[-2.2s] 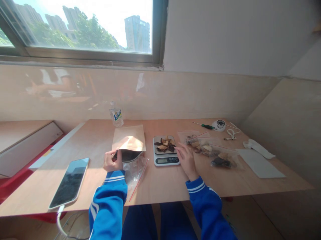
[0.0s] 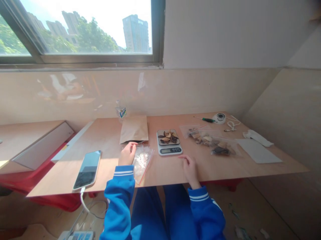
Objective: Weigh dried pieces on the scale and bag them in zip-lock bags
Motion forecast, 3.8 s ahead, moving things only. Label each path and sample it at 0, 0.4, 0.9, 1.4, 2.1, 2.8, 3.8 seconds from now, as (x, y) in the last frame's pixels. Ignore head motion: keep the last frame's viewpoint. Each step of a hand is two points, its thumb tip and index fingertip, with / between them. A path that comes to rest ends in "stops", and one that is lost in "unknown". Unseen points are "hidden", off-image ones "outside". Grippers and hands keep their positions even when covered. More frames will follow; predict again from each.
clear zip-lock bag with red seal: (141, 162) (141, 162) (141, 162) (141, 162) (141, 162) (134, 161) (158, 148)
left hand: (134, 148)/(136, 147) (149, 161)/(147, 163) (147, 158)/(146, 161) (146, 158)/(146, 161) (147, 158)/(145, 162) (146, 157)/(145, 160) (142, 144)/(145, 151)
right hand: (184, 159)/(178, 159) (189, 161)/(184, 159) (198, 164)/(194, 161) (196, 164)/(192, 163) (195, 165)/(191, 164) (186, 163)/(182, 162) (179, 146)/(170, 151)

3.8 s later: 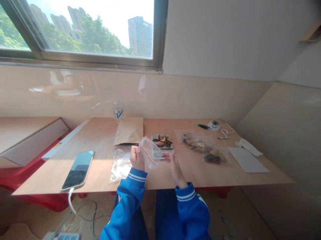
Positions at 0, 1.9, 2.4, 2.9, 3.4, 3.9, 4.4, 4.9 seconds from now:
clear zip-lock bag with red seal: (150, 153) hidden (143, 152) (143, 152) (143, 153) (145, 153) (148, 153) (159, 157)
bunch of tan and brown dried pieces: (163, 141) (163, 141) (159, 141) (143, 150) (145, 153) (148, 155) (151, 156) (161, 160)
right hand: (171, 152)/(162, 156) (138, 144)/(137, 139) (156, 141)/(156, 139) (148, 135)/(148, 140) (140, 135)/(142, 135) (151, 122)/(143, 129) (153, 154)/(157, 147) (174, 151)/(168, 151)

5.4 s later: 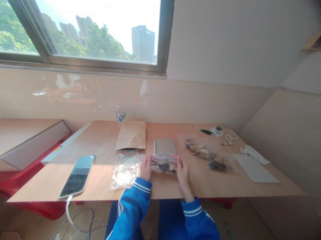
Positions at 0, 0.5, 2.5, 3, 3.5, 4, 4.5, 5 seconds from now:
right hand: (178, 157)/(172, 158) (178, 159)/(174, 163) (182, 160)/(179, 161) (182, 159)/(179, 160) (178, 159)/(177, 160) (178, 159)/(176, 158) (175, 160)/(174, 160) (175, 160)/(174, 160)

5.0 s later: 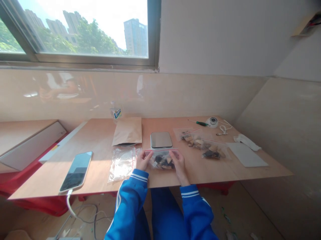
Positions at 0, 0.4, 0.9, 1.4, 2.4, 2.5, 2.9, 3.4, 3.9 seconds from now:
clear zip-lock bag with red seal: (161, 160) (160, 161) (159, 162) (154, 161) (161, 161) (175, 161) (201, 150) (203, 152) (201, 153)
bunch of tan and brown dried pieces: (163, 162) (161, 162) (160, 165) (153, 164) (162, 164) (178, 165) (199, 150) (204, 153) (199, 154)
right hand: (170, 151)/(169, 151) (168, 152)/(167, 152) (169, 150)/(168, 145) (158, 152)/(156, 154) (169, 155)/(166, 157) (183, 151)/(179, 153) (198, 152)/(197, 144) (194, 159)/(193, 150) (195, 159)/(193, 150)

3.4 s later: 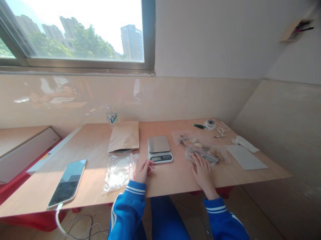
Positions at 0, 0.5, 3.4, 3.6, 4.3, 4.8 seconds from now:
left hand: (150, 160)/(154, 164) (152, 160)/(155, 161) (119, 152)/(122, 148) stops
right hand: (194, 164)/(192, 155) (194, 164)/(192, 155) (128, 157)/(121, 154) (126, 156)/(120, 153) (159, 145)/(152, 136) (159, 145)/(155, 135)

